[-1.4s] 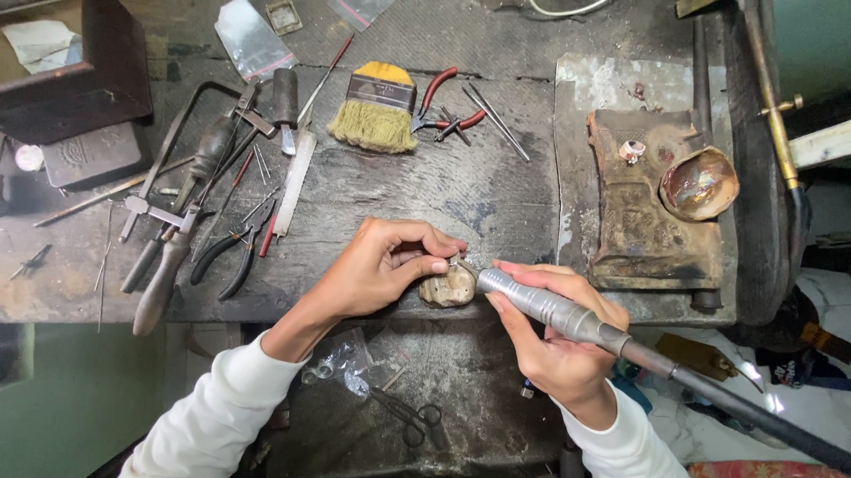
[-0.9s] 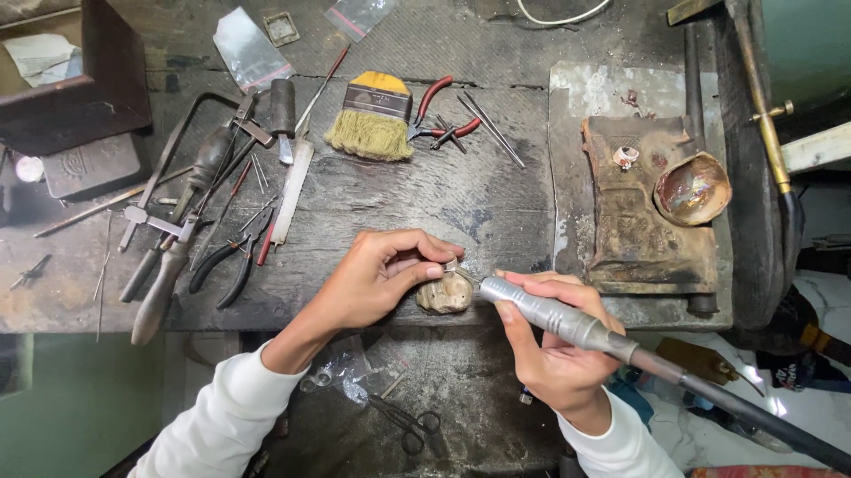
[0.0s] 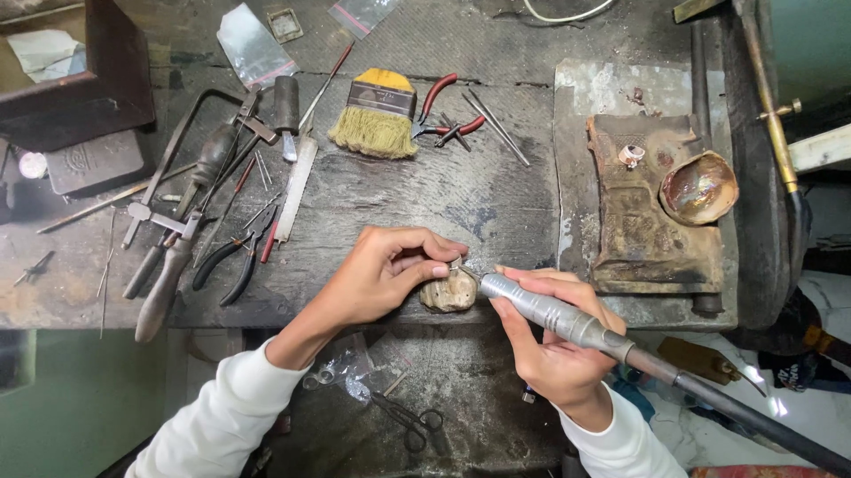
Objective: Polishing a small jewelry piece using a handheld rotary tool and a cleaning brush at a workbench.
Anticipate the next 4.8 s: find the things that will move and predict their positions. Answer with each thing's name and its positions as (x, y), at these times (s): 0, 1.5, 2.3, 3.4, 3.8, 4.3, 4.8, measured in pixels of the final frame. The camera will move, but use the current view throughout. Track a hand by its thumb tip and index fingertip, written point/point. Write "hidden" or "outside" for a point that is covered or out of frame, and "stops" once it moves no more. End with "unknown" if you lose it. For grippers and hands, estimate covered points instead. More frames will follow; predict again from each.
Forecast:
silver rotary tool handpiece: (555, 313) (558, 315) (547, 319) (580, 322) (574, 323) stops
small metal ring: (455, 264) (456, 264) (455, 264) (453, 259) (450, 254) (445, 248) (443, 249)
left hand: (449, 269)/(450, 265) (447, 268)/(449, 264) (450, 269)/(450, 267) (443, 263)/(456, 253) (443, 256)/(453, 245) (434, 240)/(446, 242) (434, 238)/(440, 245)
right hand: (497, 297)/(523, 285) (505, 296)/(525, 286) (486, 298)/(513, 282) (541, 306)/(566, 293) (534, 306)/(559, 292) stops

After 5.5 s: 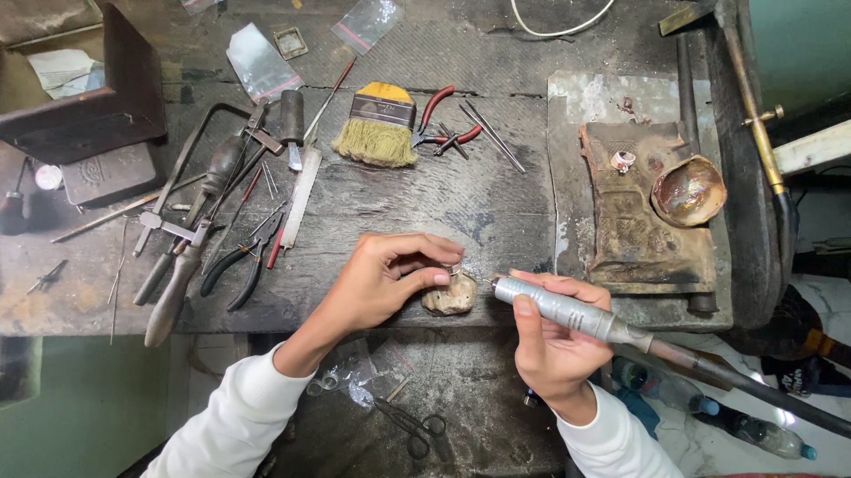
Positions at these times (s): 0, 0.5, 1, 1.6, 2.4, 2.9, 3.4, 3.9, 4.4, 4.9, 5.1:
left hand: (449, 280)/(455, 266) (450, 276)/(453, 266) (451, 274)/(450, 270) (447, 271)/(453, 265) (439, 263)/(454, 264) (447, 274)/(455, 265) stops
right hand: (523, 298)/(553, 286) (507, 297)/(538, 283) (487, 295)/(510, 276) (513, 299)/(534, 282) (506, 301)/(527, 285) (505, 298)/(528, 284) stops

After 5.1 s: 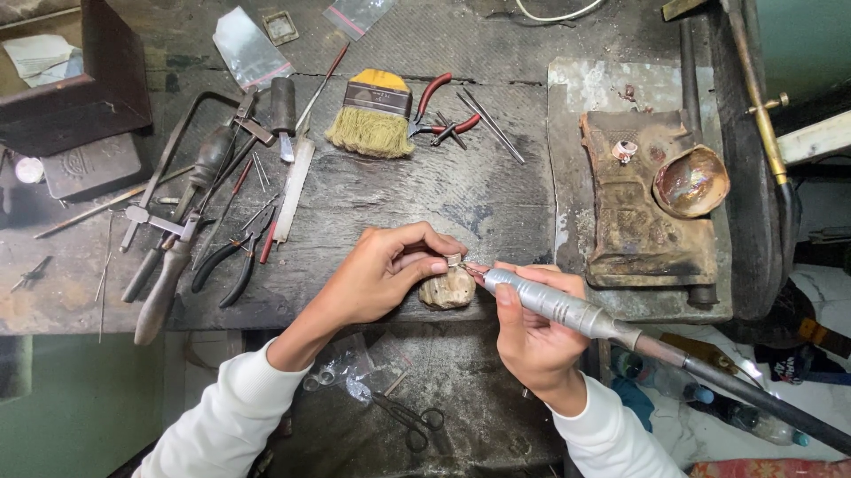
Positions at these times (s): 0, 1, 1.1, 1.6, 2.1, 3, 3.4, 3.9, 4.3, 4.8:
silver rotary tool handpiece: (556, 307) (551, 307) (551, 307) (548, 304) (545, 301) (573, 309) (606, 279) (563, 305) (553, 305) (549, 309)
right hand: (504, 289)/(528, 271) (491, 290)/(513, 272) (489, 290)/(510, 272) (490, 288)/(508, 271) (485, 285)/(502, 272) (514, 284)/(536, 265) (565, 273)/(626, 248) (530, 297)/(561, 283) (513, 295)/(545, 281) (492, 291)/(514, 276)

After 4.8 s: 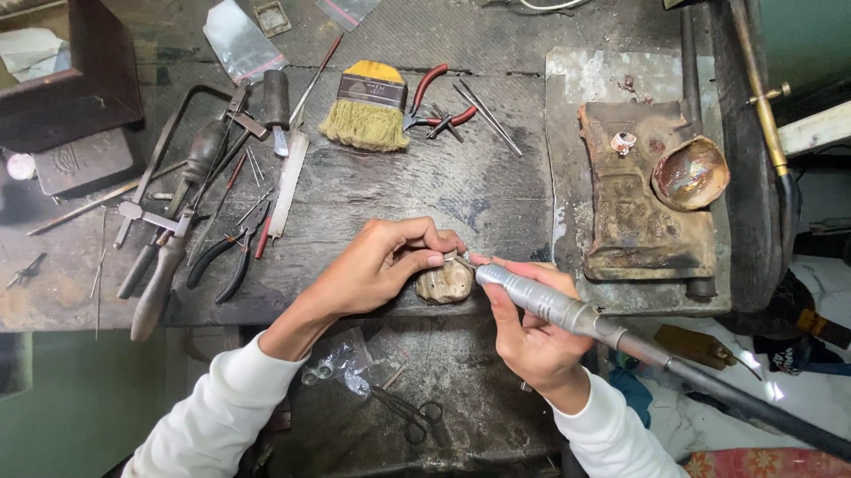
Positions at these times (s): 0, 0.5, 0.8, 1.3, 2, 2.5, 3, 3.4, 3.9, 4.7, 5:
silver rotary tool handpiece: (545, 303) (541, 299) (544, 290) (541, 297) (583, 281) (585, 271) (527, 164) (451, 154) (357, 150) (555, 297) (556, 299)
small metal ring: (449, 255) (449, 256) (449, 254) (450, 256) (449, 255) (449, 254) (434, 239) (437, 244) (438, 248) (450, 257) (448, 255)
left hand: (443, 257)/(437, 261) (446, 259)/(446, 261) (446, 259)/(445, 261) (447, 260)/(445, 262) (440, 252)/(438, 258) (440, 255)/(446, 254) (423, 228)/(440, 221) (434, 243)/(444, 221) (438, 263)/(440, 240) (438, 262)/(444, 260) (437, 259)/(444, 259)
right hand: (488, 285)/(510, 270) (483, 282)/(504, 265) (491, 279)/(510, 263) (480, 276)/(496, 263) (539, 276)/(587, 253) (556, 267)/(588, 253) (496, 159)/(521, 143) (411, 159)/(424, 135) (323, 166)/(336, 138) (532, 292)/(560, 281) (526, 289)/(560, 281)

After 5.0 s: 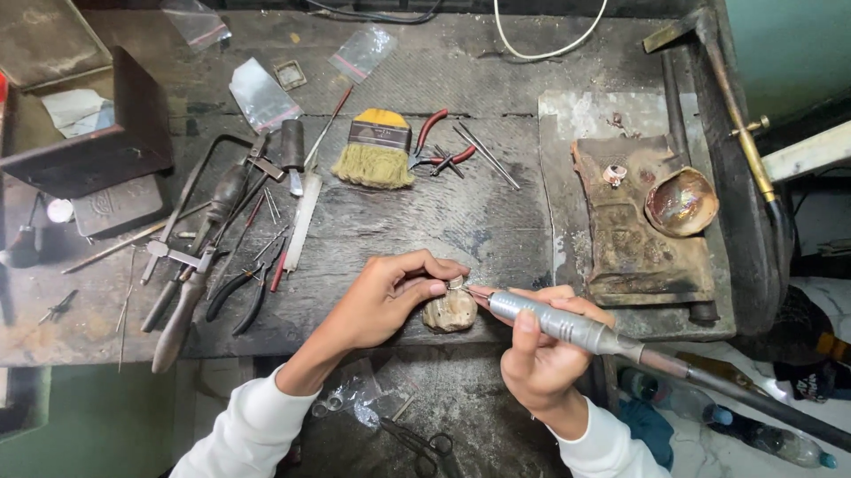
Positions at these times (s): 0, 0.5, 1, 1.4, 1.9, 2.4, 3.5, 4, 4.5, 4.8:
left hand: (444, 287)/(450, 287) (445, 287)/(445, 289) (448, 286)/(447, 288) (447, 286)/(447, 288) (442, 281)/(464, 276) (437, 259)/(454, 260) (452, 291)/(452, 263) (448, 289)/(459, 280) (452, 289)/(458, 285) (451, 290)/(456, 288)
right hand: (529, 315)/(562, 306) (515, 309)/(549, 301) (497, 308)/(514, 290) (498, 308)/(517, 288) (509, 313)/(528, 301) (517, 315)/(538, 300) (521, 312)/(537, 297) (521, 313)/(539, 300) (501, 316)/(527, 300) (495, 315)/(516, 297)

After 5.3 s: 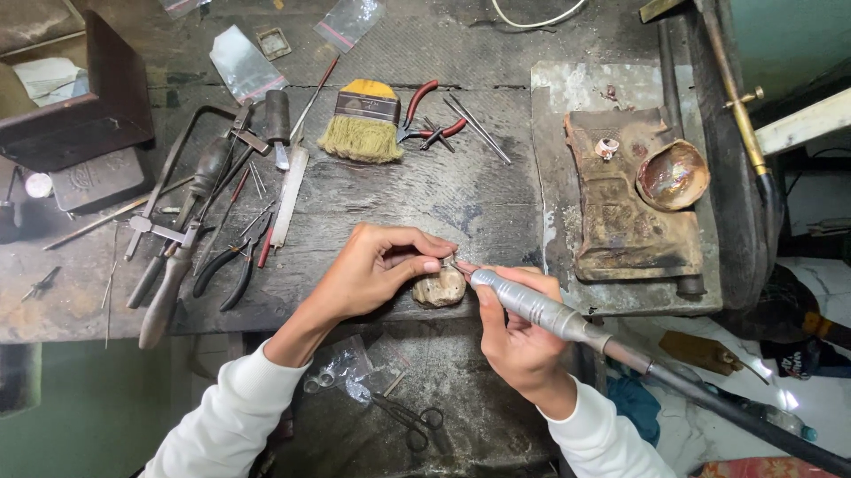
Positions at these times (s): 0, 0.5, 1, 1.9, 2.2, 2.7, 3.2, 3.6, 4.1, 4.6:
silver rotary tool handpiece: (535, 307) (541, 304) (539, 302) (541, 304) (538, 305) (536, 308) (528, 307) (531, 303) (571, 303) (596, 266)
small metal ring: (447, 262) (445, 260) (445, 259) (445, 261) (445, 261) (446, 261) (447, 261) (447, 261) (443, 259) (431, 243)
left hand: (441, 265)/(448, 260) (436, 262)/(444, 258) (435, 262)/(443, 260) (438, 263)/(443, 258) (440, 264)/(443, 259) (442, 266)/(443, 261) (444, 268)/(442, 264) (444, 268)/(441, 262) (436, 264)/(446, 251) (421, 243)/(434, 229)
right hand: (482, 289)/(504, 272) (496, 289)/(517, 277) (489, 288)/(512, 270) (501, 286)/(519, 274) (493, 288)/(512, 274) (481, 285)/(501, 274) (468, 285)/(488, 271) (471, 283)/(490, 271) (524, 282)/(540, 270) (553, 260)/(553, 235)

